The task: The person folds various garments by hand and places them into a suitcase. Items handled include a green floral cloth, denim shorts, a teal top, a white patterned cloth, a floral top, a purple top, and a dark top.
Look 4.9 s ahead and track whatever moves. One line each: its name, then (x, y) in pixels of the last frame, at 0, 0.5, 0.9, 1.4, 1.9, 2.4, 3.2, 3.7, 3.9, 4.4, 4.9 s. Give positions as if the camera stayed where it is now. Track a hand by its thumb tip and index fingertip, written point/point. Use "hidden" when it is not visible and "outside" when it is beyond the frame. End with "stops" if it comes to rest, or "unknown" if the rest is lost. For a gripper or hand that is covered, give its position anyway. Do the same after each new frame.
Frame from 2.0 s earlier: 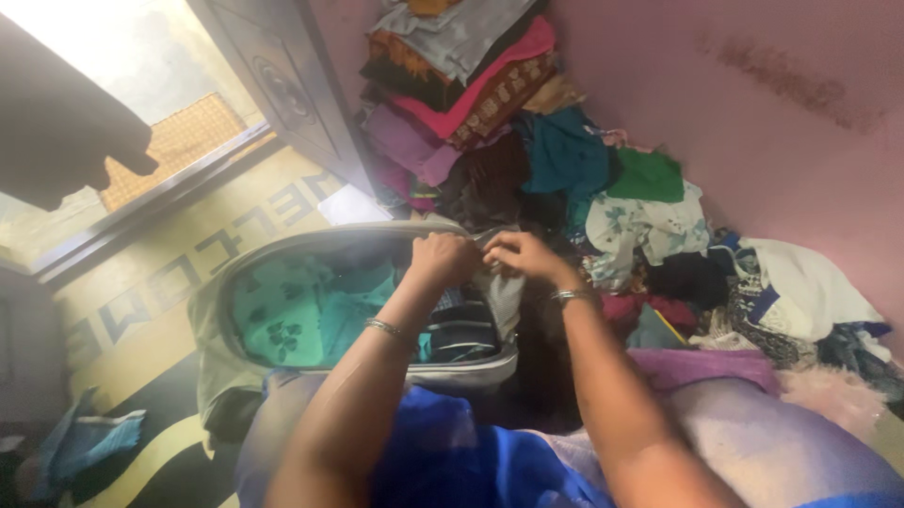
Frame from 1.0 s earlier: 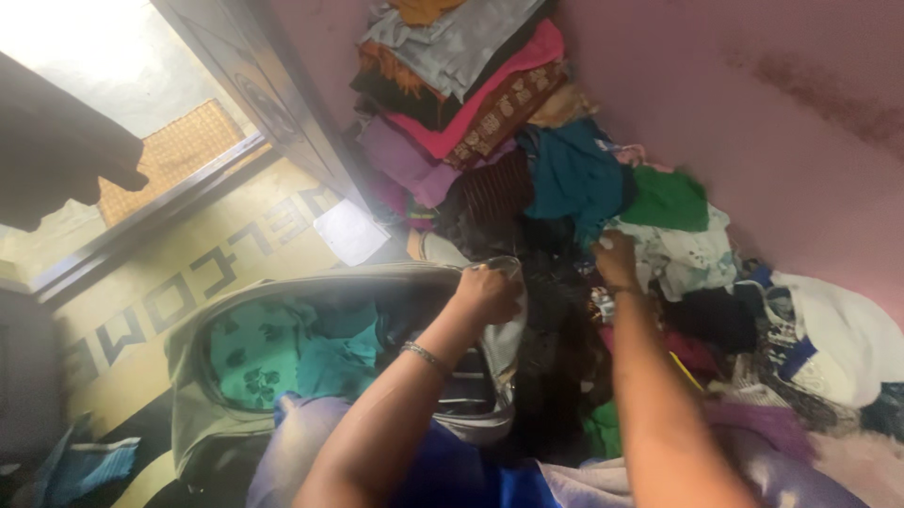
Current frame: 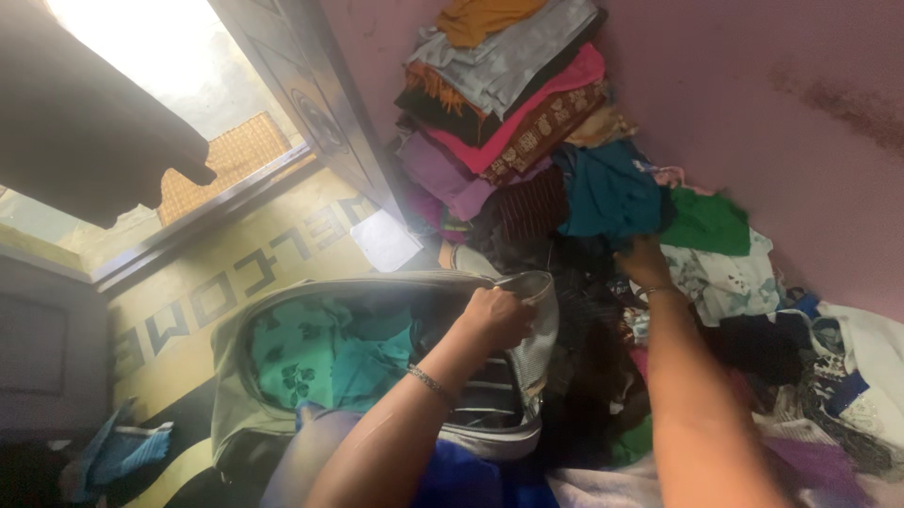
teal top: (610, 192) (596, 189) (589, 208) (552, 341) (599, 366) (542, 339) (474, 356) (501, 430) (501, 422) (529, 418) (644, 472)
left hand: (526, 329)/(527, 321) (518, 337)/(517, 326) (516, 327)/(514, 319) (529, 324)/(526, 256) (502, 303)/(491, 275) (420, 266)/(432, 257) (396, 284)/(389, 215) (470, 359)/(507, 276) (496, 320)/(523, 268) (533, 319)/(545, 294) (553, 352)/(563, 337)
right hand: (611, 252)/(633, 227) (596, 249)/(610, 228) (548, 272)/(555, 281) (582, 293)/(565, 301) outside outside/(892, 283) (683, 296)/(684, 259) (502, 332)/(526, 283) (501, 340)/(516, 288) (548, 330)/(543, 332) (762, 424)/(761, 447)

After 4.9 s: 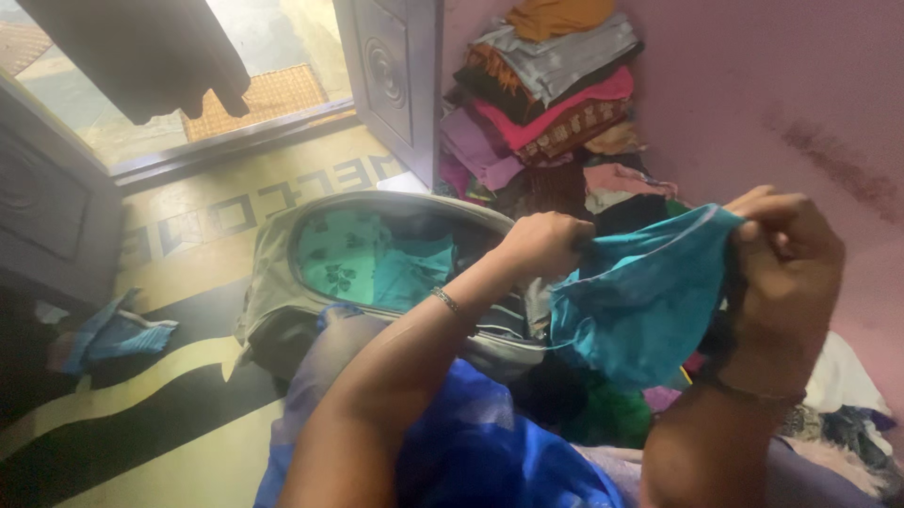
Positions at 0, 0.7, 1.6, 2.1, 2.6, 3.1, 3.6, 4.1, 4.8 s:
teal top: (650, 294) (753, 283) (718, 268) (582, 230) (572, 288) (587, 298) (526, 201) (521, 205) (505, 223)
left hand: (575, 256)/(583, 249) (620, 220)/(627, 222) (545, 205)/(544, 191) (507, 134)/(512, 119) (596, 179)/(623, 169) (628, 229)/(650, 197) (523, 120)/(536, 70) (509, 119)/(526, 73) (505, 136)/(542, 95)
right hand: (736, 218)/(735, 225) (900, 268)/(886, 274) (899, 340)/(872, 337) (705, 369)/(656, 370) (625, 236)/(625, 240) (644, 213)/(646, 214) (577, 250)/(582, 243) (568, 247)/(569, 235) (527, 271)/(535, 264)

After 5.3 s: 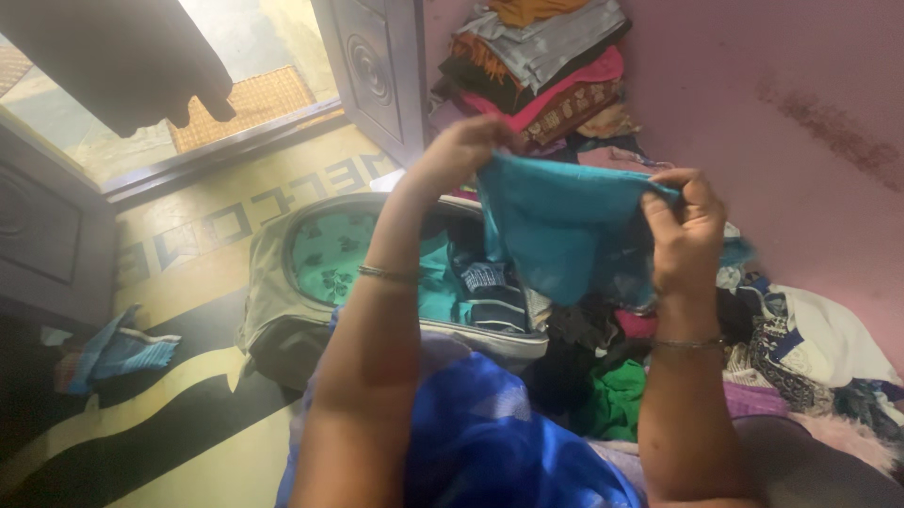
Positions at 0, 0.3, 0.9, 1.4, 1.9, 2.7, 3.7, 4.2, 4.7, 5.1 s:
teal top: (565, 219) (588, 281) (555, 234) (553, 214) (511, 190) (539, 225) (596, 215) (618, 228) (602, 245) (581, 258)
left hand: (494, 154)/(514, 146) (554, 255)/(565, 226) (580, 180)/(573, 153) (537, 154)/(532, 137) (485, 110)/(480, 86) (546, 146)/(565, 135) (548, 170)/(544, 128) (602, 219)/(606, 164) (606, 224)/(618, 202) (601, 201)/(608, 178)
right hand: (642, 195)/(647, 189) (609, 215)/(606, 206) (581, 261)/(576, 209) (672, 241)/(654, 228) (568, 273)/(558, 234) (574, 236)/(571, 201) (655, 199)/(652, 173) (664, 192)/(656, 167) (633, 198)/(615, 184) (594, 214)/(572, 207)

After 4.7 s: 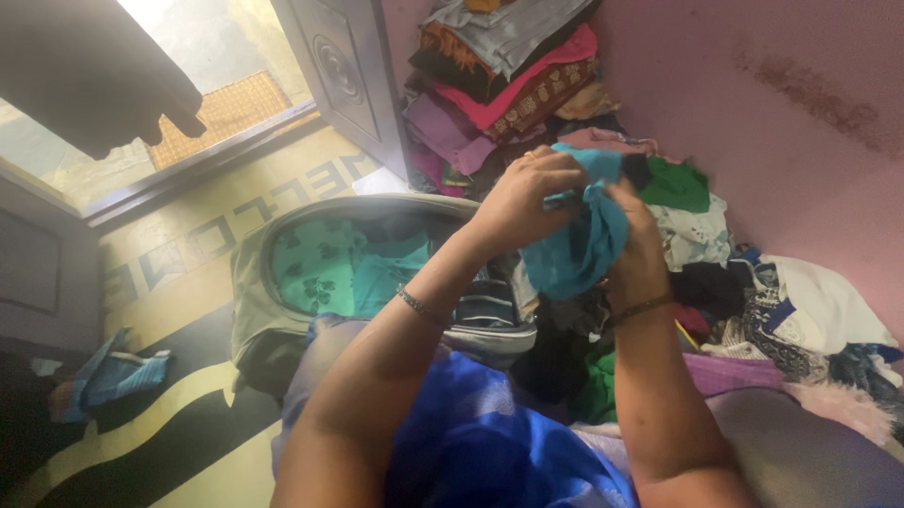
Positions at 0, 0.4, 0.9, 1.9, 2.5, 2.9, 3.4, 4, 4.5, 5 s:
teal top: (579, 233) (557, 248) (558, 249) (547, 252) (623, 157) (385, 284) (386, 293) (374, 277) (370, 288) (370, 288)
left hand: (580, 211)/(590, 188) (573, 189)/(579, 164) (541, 202)/(580, 189) (558, 186)/(579, 149) (392, 208)/(387, 227) (345, 244)/(337, 269) (346, 276)/(323, 282) (419, 307)/(408, 298) (451, 284)/(446, 274) (518, 286)/(522, 275)
right hand: (607, 183)/(589, 169) (570, 201)/(548, 195) (563, 198)/(545, 189) (569, 190)/(555, 174) (600, 170)/(604, 158) (403, 321)/(395, 305) (428, 308)/(424, 290) (438, 312)/(422, 280) (464, 269)/(457, 255) (590, 259)/(595, 266)

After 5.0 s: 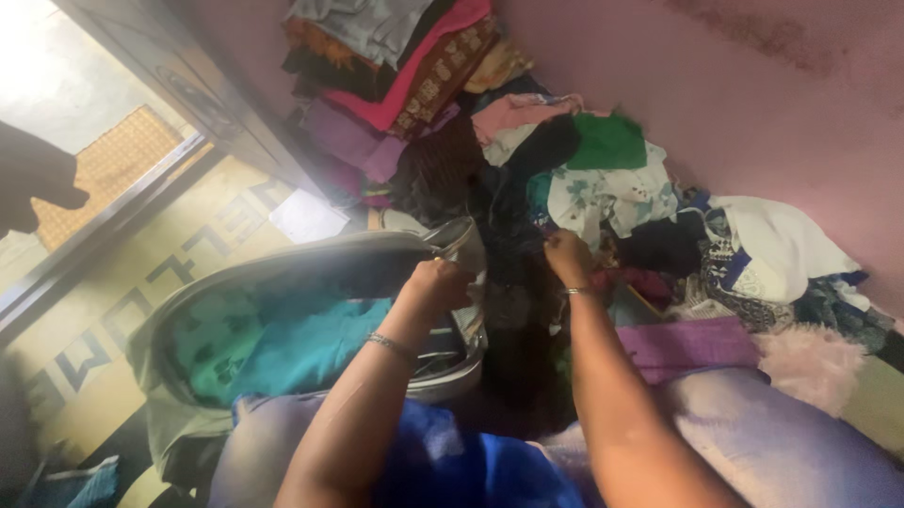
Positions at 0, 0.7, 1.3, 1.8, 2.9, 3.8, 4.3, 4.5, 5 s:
white floral top: (610, 198) (615, 190) (534, 239) (531, 322) (451, 293) (514, 316) (455, 304) (449, 327) (450, 351)
left hand: (468, 298)/(471, 283) (479, 287)/(479, 277) (469, 247)/(471, 195) (488, 267)/(491, 220) (441, 261)/(432, 198) (400, 223)/(399, 198) (475, 208)/(441, 166) (489, 238)/(448, 179) (447, 267)/(457, 196)
right hand: (545, 238)/(553, 243) (557, 219)/(563, 216) (555, 200)/(566, 187) (422, 316)/(410, 314) (496, 237)/(486, 210) (611, 186)/(590, 174) (498, 245)/(458, 190) (547, 219)/(462, 174) (495, 264)/(486, 195)

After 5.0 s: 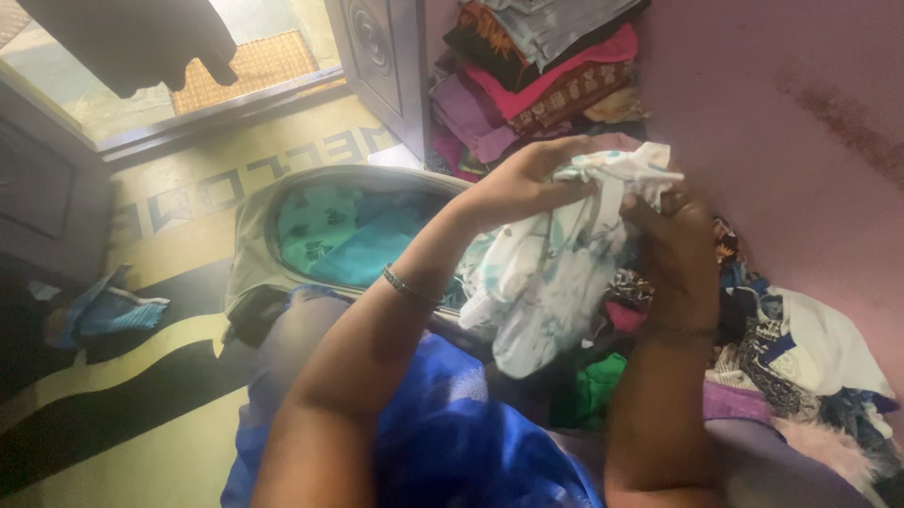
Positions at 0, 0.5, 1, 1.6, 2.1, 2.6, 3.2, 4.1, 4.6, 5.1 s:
white floral top: (565, 254) (593, 254) (595, 251) (573, 277) (493, 254) (516, 152) (454, 273) (457, 244) (440, 254) (447, 250)
left hand: (587, 192)/(616, 141) (538, 261)/(546, 238) (562, 193)/(577, 176) (563, 278)/(546, 284) (515, 191)/(516, 196) (446, 148)/(447, 168) (462, 229)/(447, 214) (429, 231)/(415, 208) (431, 229)/(418, 209) (420, 213)/(409, 203)
right hand: (628, 201)/(635, 152) (657, 187)/(655, 156) (644, 190)/(642, 180) (640, 161)/(654, 147) (510, 248)/(524, 169) (514, 203)/(543, 167) (452, 269)/(462, 260) (427, 274)/(438, 234) (432, 282)/(439, 229) (453, 274)/(461, 242)

